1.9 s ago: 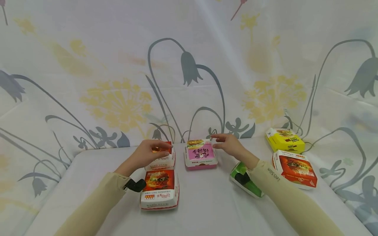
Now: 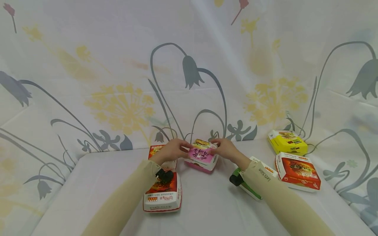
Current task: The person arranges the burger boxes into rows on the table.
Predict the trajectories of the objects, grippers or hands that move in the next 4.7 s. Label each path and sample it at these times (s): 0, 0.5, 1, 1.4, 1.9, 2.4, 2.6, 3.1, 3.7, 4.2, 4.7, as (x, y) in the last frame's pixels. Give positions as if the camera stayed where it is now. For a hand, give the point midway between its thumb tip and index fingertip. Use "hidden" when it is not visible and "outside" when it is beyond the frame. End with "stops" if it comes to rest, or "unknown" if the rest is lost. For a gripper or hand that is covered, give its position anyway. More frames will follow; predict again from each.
left hand: (193, 152) (197, 155) (196, 156) (196, 156) (198, 156) (197, 157) (196, 157) (197, 157) stops
right hand: (211, 147) (212, 148) (209, 147) (206, 151) (206, 153) (207, 152) (207, 154) (206, 157) stops

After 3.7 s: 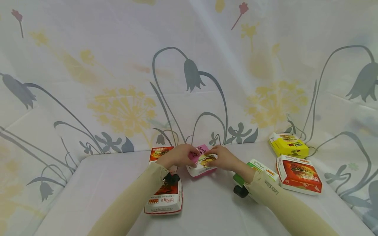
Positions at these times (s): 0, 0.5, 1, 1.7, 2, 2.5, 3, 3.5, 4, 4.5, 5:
right hand: (207, 159) (208, 159) (207, 159) (207, 159) (207, 159) (208, 158) (210, 157) (220, 152) (239, 151) (250, 161) (250, 166)

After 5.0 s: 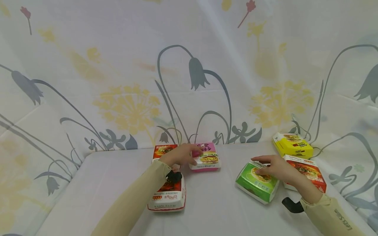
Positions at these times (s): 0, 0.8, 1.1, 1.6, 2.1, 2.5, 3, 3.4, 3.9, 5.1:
green burger box: (258, 182) (248, 186) (243, 187) (230, 190) (218, 191) stops
left hand: (202, 159) (202, 159) (202, 159) (203, 159) (203, 159) (203, 158) (203, 158) (203, 157) (202, 158) (207, 184)
right hand: (253, 166) (245, 170) (240, 171) (228, 173) (216, 174) (216, 174) (216, 173) (217, 174) (218, 178) unknown

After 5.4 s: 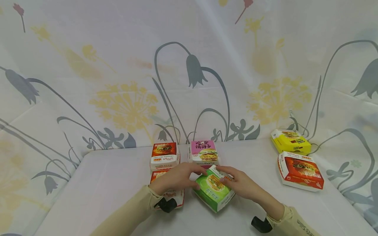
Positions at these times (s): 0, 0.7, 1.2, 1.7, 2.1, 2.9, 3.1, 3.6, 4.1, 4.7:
left hand: (205, 181) (207, 183) (209, 183) (207, 181) (205, 179) (204, 189) (203, 188) (203, 187) (202, 184) (201, 178)
right hand: (218, 173) (221, 174) (221, 174) (220, 174) (221, 174) (222, 175) (223, 176) (224, 180) (221, 179) (221, 185)

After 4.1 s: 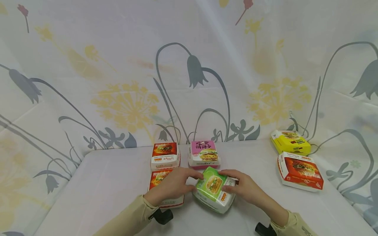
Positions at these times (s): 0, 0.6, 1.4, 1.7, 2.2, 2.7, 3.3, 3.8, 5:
right hand: (221, 179) (221, 184) (218, 185) (216, 185) (217, 184) (218, 182) (221, 182) (237, 166) (288, 128)

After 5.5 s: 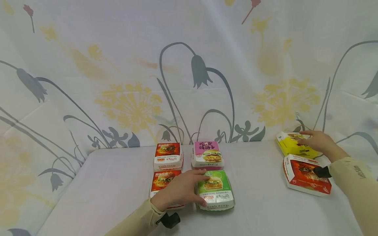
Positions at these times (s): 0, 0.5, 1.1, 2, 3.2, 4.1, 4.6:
yellow burger box: (294, 145) (292, 145) (279, 146) (251, 151) (247, 153) stops

